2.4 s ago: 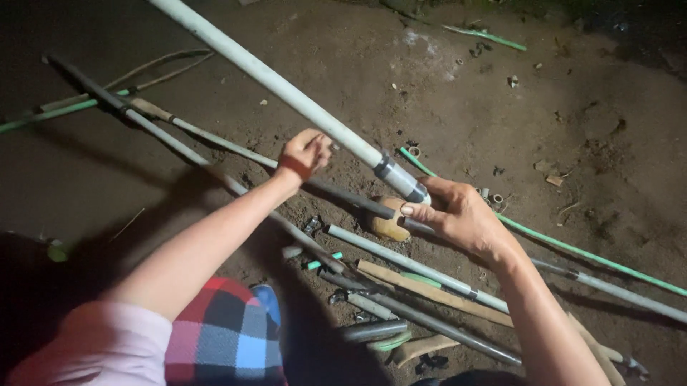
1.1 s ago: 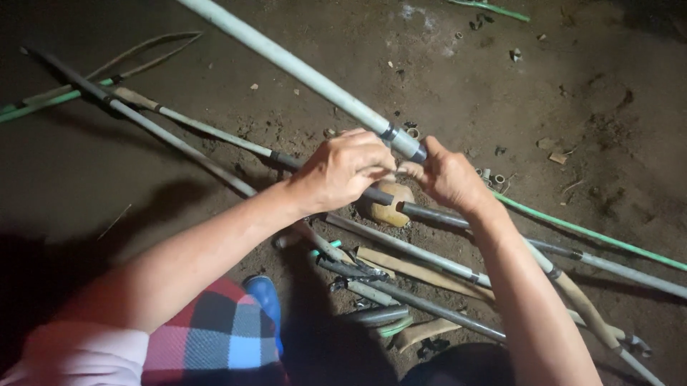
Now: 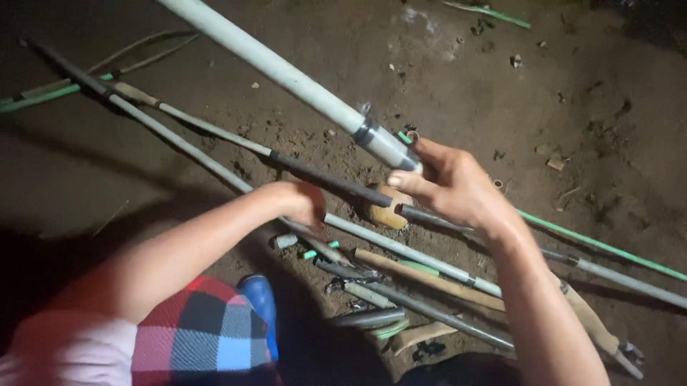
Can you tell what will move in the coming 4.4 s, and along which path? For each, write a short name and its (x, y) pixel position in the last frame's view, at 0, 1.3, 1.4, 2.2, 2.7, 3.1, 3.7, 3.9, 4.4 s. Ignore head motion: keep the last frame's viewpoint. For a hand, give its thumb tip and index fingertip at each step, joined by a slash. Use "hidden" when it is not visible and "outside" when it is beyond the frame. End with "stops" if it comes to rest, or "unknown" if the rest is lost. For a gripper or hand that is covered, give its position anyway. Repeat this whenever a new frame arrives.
long pale grey PVC pipe: (247, 50) (231, 95) (227, 89) (240, 73) (291, 87) (339, 99) (283, 86) (255, 81) (172, 71)
short grey pipe coupling: (386, 147) (376, 182) (378, 180) (386, 174) (480, 87) (401, 139) (389, 151) (391, 158) (333, 96)
white pipe with tan hose section: (565, 289) (546, 292) (541, 289) (529, 284) (609, 338) (553, 269) (560, 281) (557, 282) (552, 284)
short strip of black tape: (366, 120) (393, 106) (391, 102) (398, 119) hidden hidden hidden hidden hidden
long strip of black tape: (409, 163) (391, 193) (392, 190) (448, 144) (491, 108) (419, 151) (407, 164) (407, 170) (354, 101)
wide strip of black tape: (366, 134) (361, 172) (363, 170) (422, 114) (467, 70) (384, 127) (373, 140) (373, 147) (309, 92)
left hand: (322, 232)/(307, 217) (384, 134)/(383, 139) (386, 131)/(384, 136) (399, 148)/(403, 151) (370, 226)/(368, 224) (328, 219)/(319, 225) (361, 163)/(360, 163) (349, 127)/(354, 116) (273, 69)/(283, 86)
right hand: (385, 184)/(398, 174) (384, 209)/(397, 195) (383, 207)/(397, 194) (389, 191)/(392, 169) (477, 121)/(491, 98) (414, 164)/(422, 138) (400, 181)/(406, 152) (399, 191)/(408, 161) (410, 182)/(417, 174)

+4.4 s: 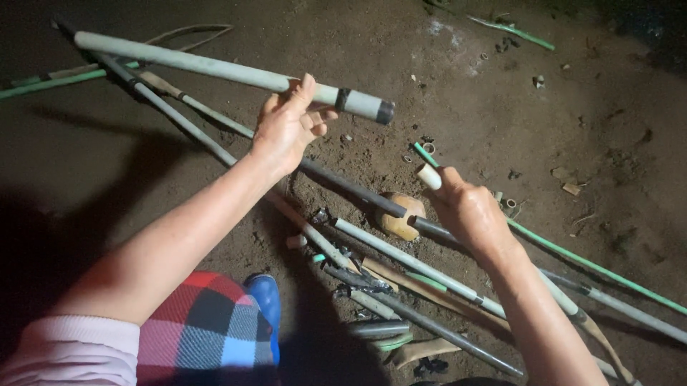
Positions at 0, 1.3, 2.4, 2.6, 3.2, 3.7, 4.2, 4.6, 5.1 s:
long pale grey PVC pipe: (215, 69) (267, 109) (299, 80) (303, 64) (304, 65) (287, 77) (283, 68) (295, 48) (267, 76)
short grey pipe coupling: (365, 105) (361, 155) (430, 178) (436, 170) (456, 164) (451, 160) (447, 168) (434, 161) (429, 139)
white pipe with tan hose section: (572, 311) (590, 267) (535, 358) stops
long strip of black tape: (385, 112) (377, 163) (445, 190) (450, 182) (471, 174) (466, 169) (459, 177) (448, 176) (445, 151)
wide strip of black tape: (342, 99) (347, 147) (415, 166) (422, 158) (440, 155) (433, 150) (432, 159) (419, 147) (410, 130)
left hand: (311, 74)/(316, 91) (329, 130)/(323, 137) (398, 152)/(396, 143) (412, 143)/(402, 128) (434, 142)/(420, 128) (420, 139)/(405, 130) (423, 143)/(405, 134) (412, 125)/(390, 132) (394, 114)/(377, 124)
right hand: (431, 195)/(438, 188) (413, 213)/(419, 217) (457, 193)/(451, 178) (451, 186)/(458, 169) (458, 180)/(471, 174) (460, 181)/(478, 164) (458, 182)/(458, 180) (446, 183)/(453, 185) (459, 185)/(459, 182)

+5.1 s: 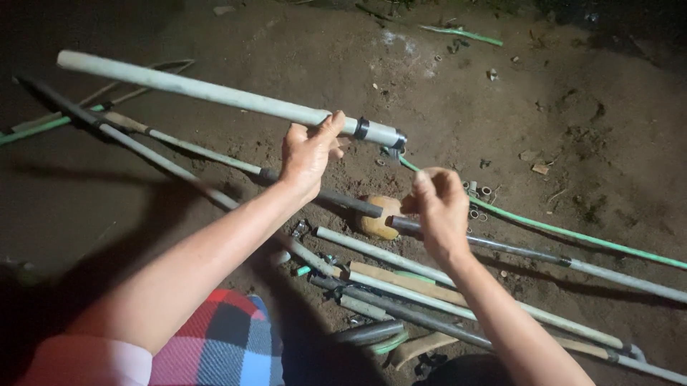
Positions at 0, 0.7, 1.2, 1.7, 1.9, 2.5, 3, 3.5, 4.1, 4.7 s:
long pale grey PVC pipe: (213, 93) (244, 90) (253, 73) (323, 90) (284, 97) (306, 79) (282, 76) (298, 83) (254, 83) (276, 90)
short grey pipe coupling: (381, 134) (396, 155) (380, 165) (378, 192) (367, 180) (371, 178) (365, 171) (376, 183) (373, 165) (369, 173)
long strip of black tape: (398, 144) (416, 167) (396, 181) (386, 207) (380, 193) (403, 177) (379, 200) (383, 195) (382, 184) (375, 191)
wide strip of black tape: (362, 129) (376, 145) (363, 153) (359, 154) (358, 155) (354, 157) (347, 151) (359, 165) (355, 147) (347, 150)
left hand: (343, 114)/(331, 128) (360, 120)/(346, 131) (350, 119)/(337, 136) (387, 151)/(377, 156) (374, 143)/(359, 159) (377, 150)/(347, 146) (371, 150)/(349, 137) (385, 169)/(360, 150) (376, 146)/(359, 139) (376, 141)/(356, 146)
right hand: (416, 174)/(417, 172) (401, 178)/(401, 184) (383, 193)/(387, 199) (386, 214)/(388, 213) (389, 207)/(391, 209) (431, 172)/(431, 168) (413, 191)/(428, 162) (367, 202)/(386, 177) (372, 190)/(373, 199) (363, 212)/(370, 215)

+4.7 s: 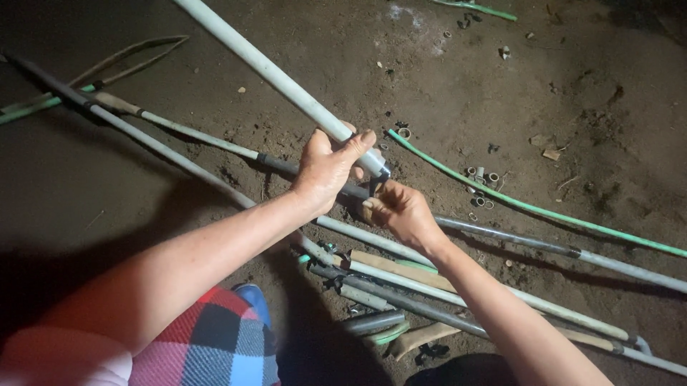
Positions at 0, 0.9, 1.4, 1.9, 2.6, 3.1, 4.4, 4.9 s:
long pale grey PVC pipe: (268, 71) (268, 62) (159, 53) (255, 70) (201, 68) (292, 79) (249, 92) (230, 107)
short grey pipe coupling: (371, 164) (357, 161) (330, 128) (349, 155) (345, 143) (385, 191) (420, 184) (421, 184)
long strip of black tape: (378, 182) (398, 167) (364, 174) (396, 179) (456, 230) (435, 276) hidden hidden
wide strip of black tape: (347, 138) (334, 142) (300, 112) hidden hidden (374, 173) (409, 178) (411, 179)
left hand: (379, 129)/(357, 134) (361, 134)/(331, 131) (324, 96)/(309, 109) (347, 120)/(331, 127) (333, 123)/(322, 121) (387, 186)/(380, 162) (389, 177)/(391, 152) (386, 179)/(388, 158)
right hand: (364, 204)/(372, 207) (431, 178)/(441, 189) (401, 230)/(406, 230) (438, 204)/(444, 204) (450, 220)/(461, 215) (390, 206)/(412, 171) (400, 202)/(421, 167) (408, 197)/(424, 166)

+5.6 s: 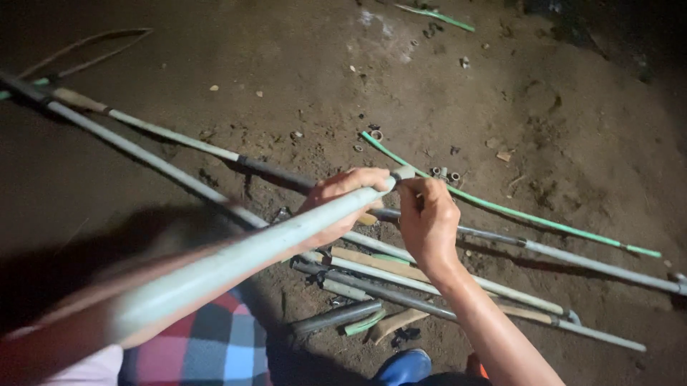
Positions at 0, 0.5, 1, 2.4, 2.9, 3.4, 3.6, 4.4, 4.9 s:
long pale grey PVC pipe: (263, 247) (175, 153) (172, 131) (272, 127) (350, 118) (351, 116) (368, 129) (273, 96) (265, 100)
short grey pipe coupling: (404, 174) (402, 181) (405, 173) (380, 208) (314, 259) (308, 262) (303, 263) (341, 207) (344, 212)
wide strip of black tape: (395, 178) (387, 178) (388, 169) (359, 195) (318, 231) (317, 235) (314, 241) (319, 217) (328, 215)
left hand: (383, 206)/(389, 193) (369, 185)/(362, 168) (372, 173)/(356, 153) (339, 156)/(335, 166) (351, 175)/(348, 188) (350, 182)/(342, 195) (355, 198)/(346, 201) (337, 143)/(310, 149) (317, 130)/(313, 149)
right hand: (401, 189)/(405, 187) (387, 201)/(390, 195) (388, 197)/(415, 170) (372, 206)/(377, 198) (365, 214)/(353, 200) (330, 236)/(332, 244) (337, 237)/(335, 242) (314, 257)/(312, 262) (330, 241)/(342, 246)

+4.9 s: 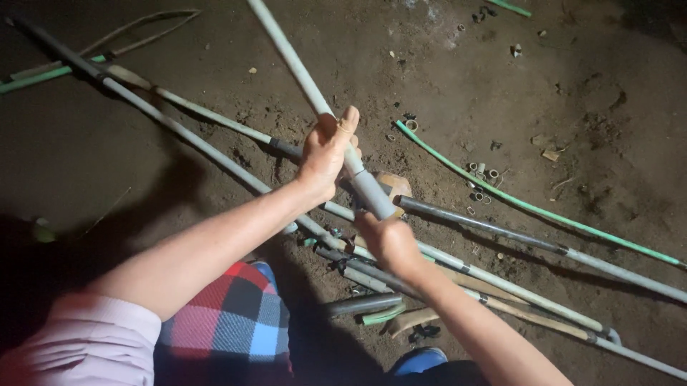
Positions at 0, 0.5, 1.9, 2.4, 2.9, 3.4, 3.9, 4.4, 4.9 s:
long pale grey PVC pipe: (303, 75) (359, 96) (380, 121) (404, 128) (394, 123) (377, 119) (336, 131) (294, 167) (289, 173)
short grey pipe coupling: (374, 196) (366, 225) (384, 203) (391, 204) (378, 198) (377, 184) (345, 189) (332, 227) hidden
wide strip of black tape: (356, 199) (374, 200) (412, 221) (417, 218) (415, 219) (418, 231) (427, 239) (418, 245) hidden
left hand: (353, 108)/(347, 129) (377, 125)/(374, 153) (386, 188)/(371, 180) (391, 218)/(379, 192) (392, 197)/(380, 186) (379, 182)/(363, 175) (345, 184)/(331, 182) (322, 208)/(306, 209) (406, 244)/(409, 218)
right hand: (357, 225)/(369, 232) (378, 222)/(369, 196) (411, 197)/(411, 210) (420, 185)/(419, 203) (416, 190)/(417, 207) (410, 205)/(416, 220) (411, 214)/(418, 205) (397, 207)/(402, 214) (418, 161)/(407, 185)

